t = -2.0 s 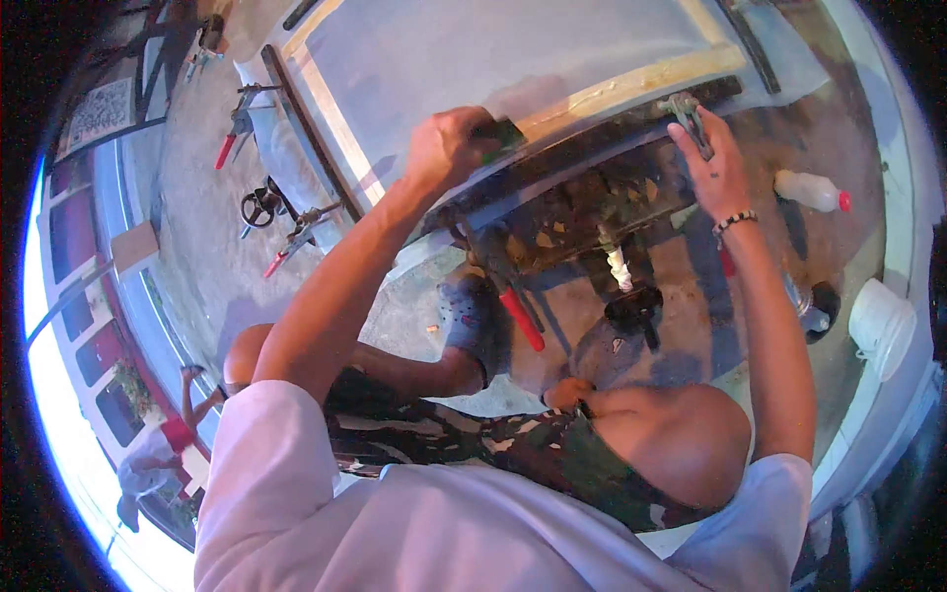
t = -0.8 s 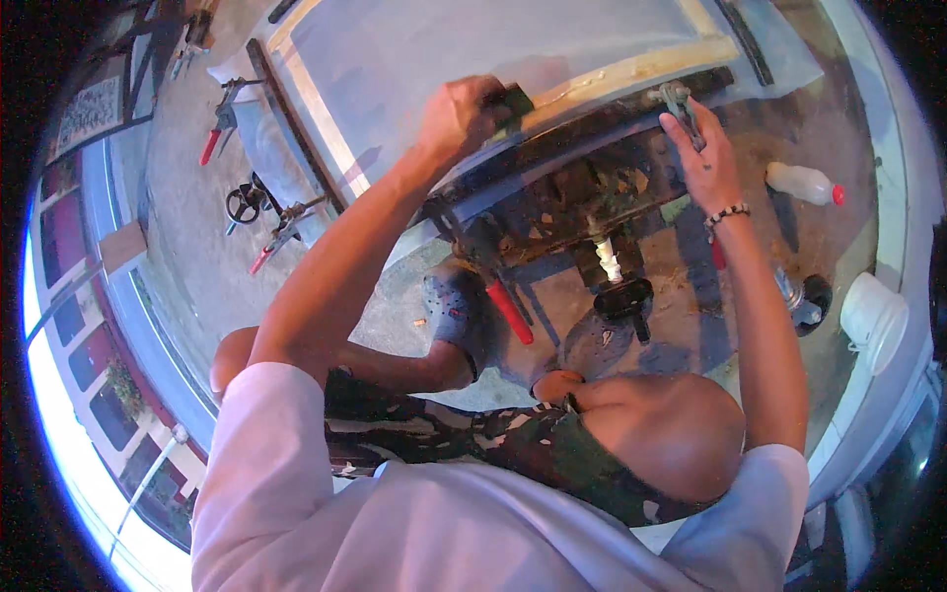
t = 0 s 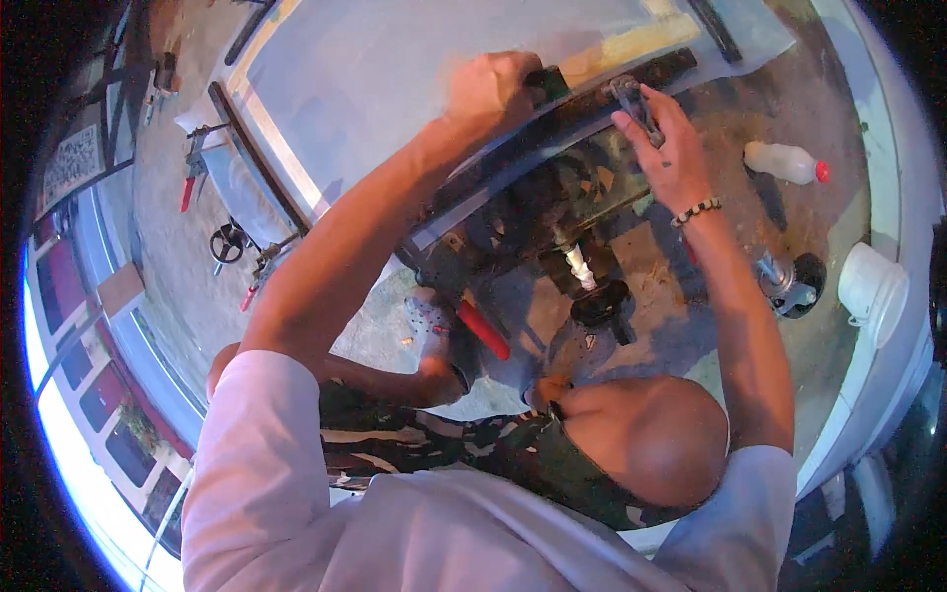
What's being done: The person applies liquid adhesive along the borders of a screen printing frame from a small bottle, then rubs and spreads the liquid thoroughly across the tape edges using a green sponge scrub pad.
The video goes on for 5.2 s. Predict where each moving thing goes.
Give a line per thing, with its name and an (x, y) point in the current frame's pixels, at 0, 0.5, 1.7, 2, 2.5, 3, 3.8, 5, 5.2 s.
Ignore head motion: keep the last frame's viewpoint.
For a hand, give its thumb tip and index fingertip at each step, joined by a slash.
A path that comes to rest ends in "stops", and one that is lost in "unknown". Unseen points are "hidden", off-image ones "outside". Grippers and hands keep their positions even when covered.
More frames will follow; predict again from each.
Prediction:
small green pad: (545, 86) (575, 66) (651, 15) outside outside (609, 35) (529, 75) (449, 129) (433, 146)
left hand: (526, 91)/(520, 76) (562, 68)/(558, 50) (643, 18)/(643, 4) (669, 18)/(666, 1) (647, 11)/outside (599, 47)/(593, 32) (522, 73)/(515, 62) (443, 139)/(439, 124) (425, 156)/(423, 143)
right hand: (613, 118)/(642, 94) (610, 121)/(639, 94) (606, 125)/(631, 107) (604, 130)/(628, 110) (602, 126)/(629, 111) (605, 123)/(631, 103) (608, 121)/(635, 96) stops

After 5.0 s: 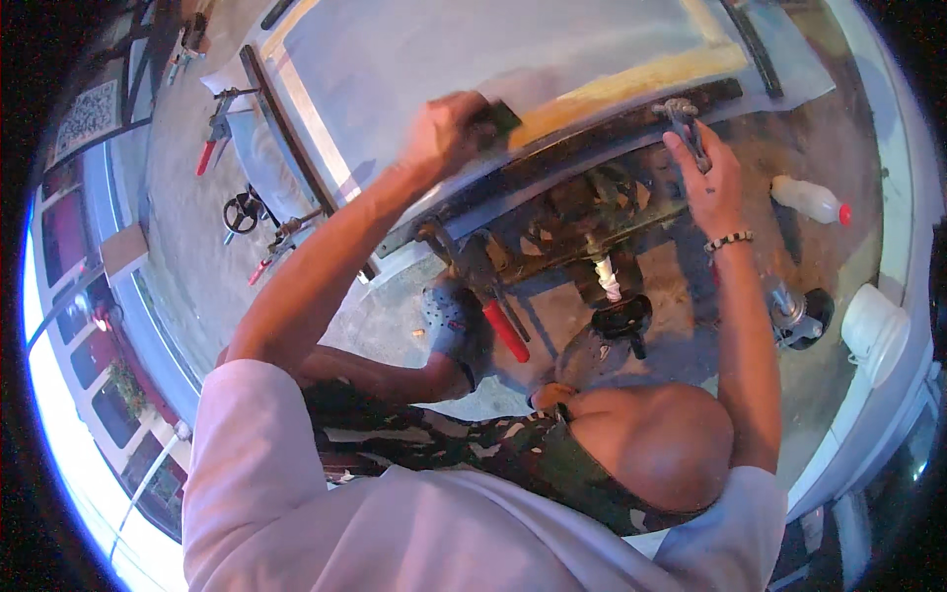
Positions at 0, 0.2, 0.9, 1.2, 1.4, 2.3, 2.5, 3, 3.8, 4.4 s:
small green pad: (497, 121) (479, 136) (423, 186) (407, 182) (399, 189) (379, 207) (380, 208) (382, 204) (332, 140) (296, 119)
left hand: (490, 131)/(488, 116) (469, 146)/(469, 132) (412, 188)/(410, 175) (402, 194)/(401, 179) (387, 195)/(384, 179) (372, 215)/(369, 200) (369, 215)/(367, 199) (371, 207)/(366, 196) (332, 142)/(318, 144) (302, 120)/(282, 114)
right hand: (669, 136)/(687, 120) (670, 134)/(688, 122) (677, 147)/(705, 147) (613, 227)/(655, 202) (481, 273)/(503, 246) (457, 273)/(487, 251) (456, 275)/(486, 253) (454, 274)/(487, 254) (453, 277)/(491, 260) (452, 282)/(491, 264)

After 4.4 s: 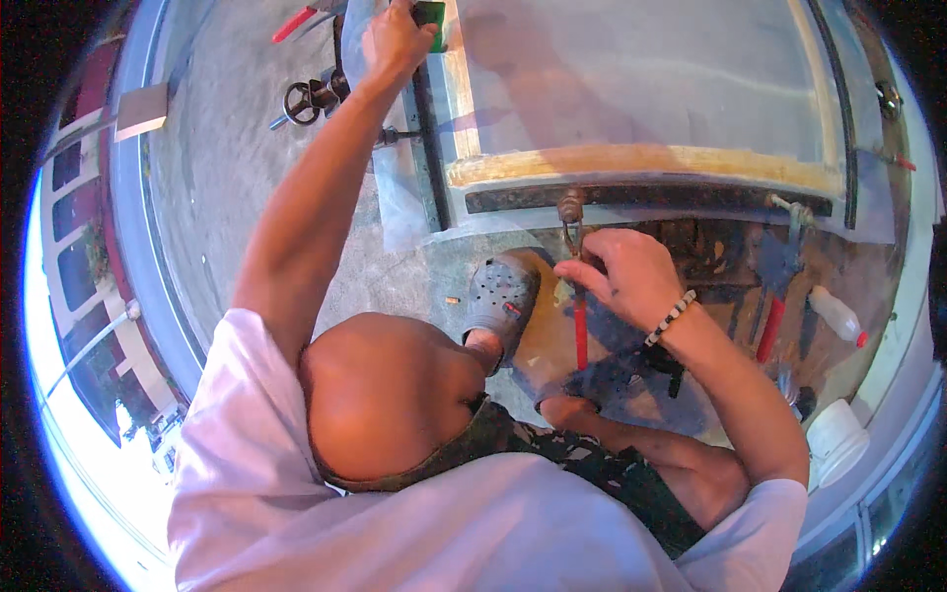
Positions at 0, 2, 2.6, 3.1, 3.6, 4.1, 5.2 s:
small green pad: (429, 25) (549, 141) (494, 162) (476, 139) (468, 191) (472, 170) (515, 179)
left hand: (436, 29)/(415, 12) (536, 154)/(546, 139) (485, 163)/(488, 147) (474, 143)/(463, 129) (482, 201)/(469, 190) (465, 189)/(456, 170) (496, 189)/(492, 179)
right hand: (564, 270)/(601, 268) (568, 264)/(603, 263) (568, 266)/(602, 264) (553, 253)/(587, 230) (497, 203)/(493, 196) (494, 177)/(492, 171) (543, 182)/(535, 171)

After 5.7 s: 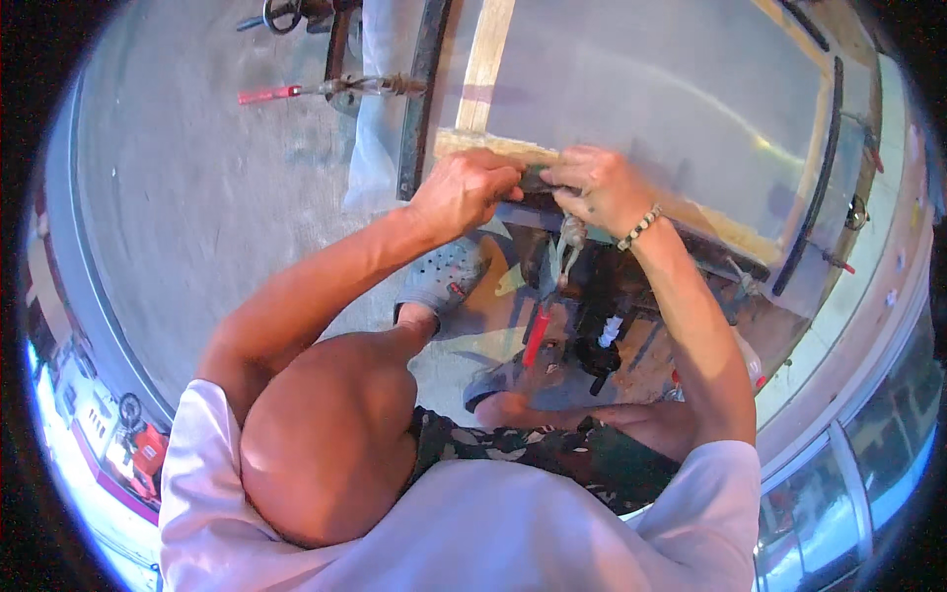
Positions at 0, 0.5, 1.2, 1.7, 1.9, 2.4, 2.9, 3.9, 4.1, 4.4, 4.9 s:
small green pad: (533, 179) (576, 175) (635, 197) (659, 212) (674, 205) (700, 220) (682, 223) (729, 235) (743, 232) (756, 237) (761, 246)
left hand: (503, 186)/(514, 179) (547, 185)/(553, 176) (609, 193)/(619, 190) (637, 212)/(637, 206) (649, 212)/(651, 206) (680, 217)/(680, 206) (662, 223)/(676, 215) (706, 239)/(715, 238) (725, 234)/(729, 231) (744, 238)/(744, 236) (758, 245)/(758, 242)
right hand: (565, 186)/(553, 171) (598, 196)/(594, 181) (648, 215)/(648, 200) (675, 229)/(675, 211) (683, 229)/(685, 212) (709, 233)/(712, 218) (696, 231)/(690, 218) (737, 249)/(738, 237) (750, 246)/(751, 234) (758, 255)/(759, 243) (768, 269)/(777, 251)

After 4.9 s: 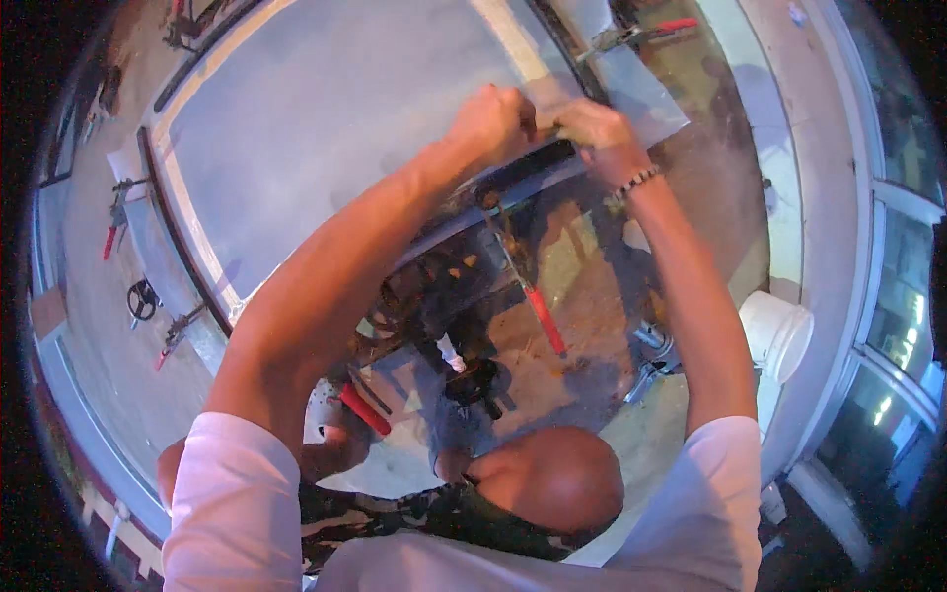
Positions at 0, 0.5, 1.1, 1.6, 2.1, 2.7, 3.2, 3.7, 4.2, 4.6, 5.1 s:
small green pad: (543, 127) (595, 86) (499, 142) (465, 146) (409, 187) (265, 301) (208, 333) (150, 327) (137, 430) hidden hidden
plastic bottle with red cap: (664, 244) (664, 244) (664, 244) (664, 244) (664, 244) (664, 244) (664, 244) (664, 244) (686, 368) outside hidden
left hand: (531, 131)/(532, 128) (591, 97)/(567, 79) (497, 132)/(484, 120) (469, 140)/(448, 131) (410, 178)/(393, 167) (262, 295)/(255, 286) (201, 324)/(202, 316) (142, 340)/(144, 319) (132, 444)/(129, 436) unknown
right hand: (587, 134)/(568, 110) (619, 81)/(619, 63) (455, 497)/(465, 432) (406, 506)/(400, 444) (386, 526)/(373, 476) (449, 480)/(432, 431) (696, 310)/(692, 314) (654, 250)/(697, 246) (670, 350)/(685, 335) (669, 558)/(711, 498) unknown

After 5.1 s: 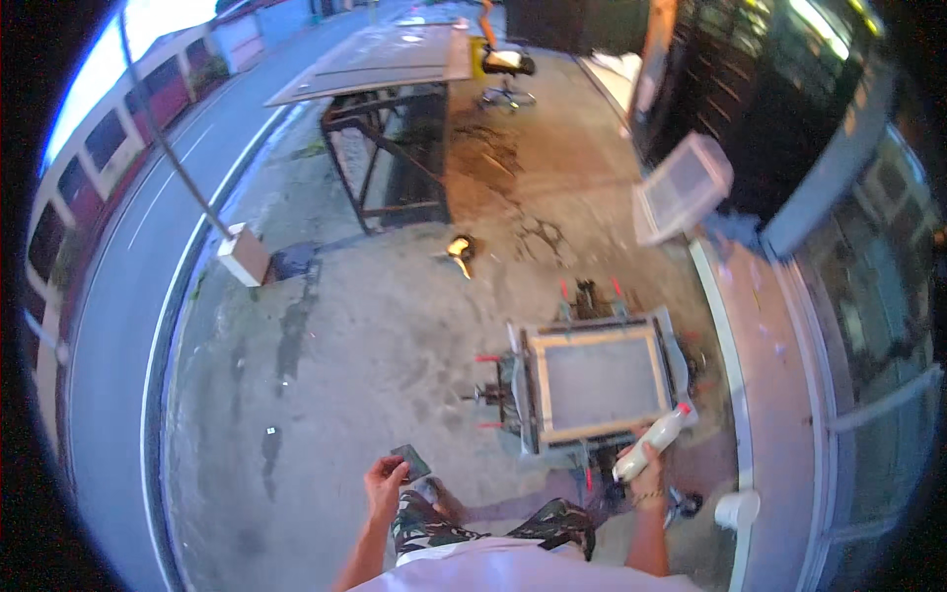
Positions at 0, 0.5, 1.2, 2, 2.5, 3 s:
small green pad: (410, 463) (341, 311) (439, 236) (497, 317) (502, 394) hidden
plastic bottle with red cap: (654, 441) (347, 380) (409, 293) (528, 414) (543, 428) (542, 425)
left hand: (405, 466)/(404, 462) (323, 320)/(339, 313) (415, 229)/(433, 236) (491, 319)/(498, 317) (493, 389)/(499, 391) (489, 394)/(493, 396)
right hand: (645, 448)/(646, 431) (340, 401)/(342, 385) (392, 300)/(407, 290) (509, 423)/(526, 432) (538, 447)/(548, 446) (538, 445)/(550, 443)

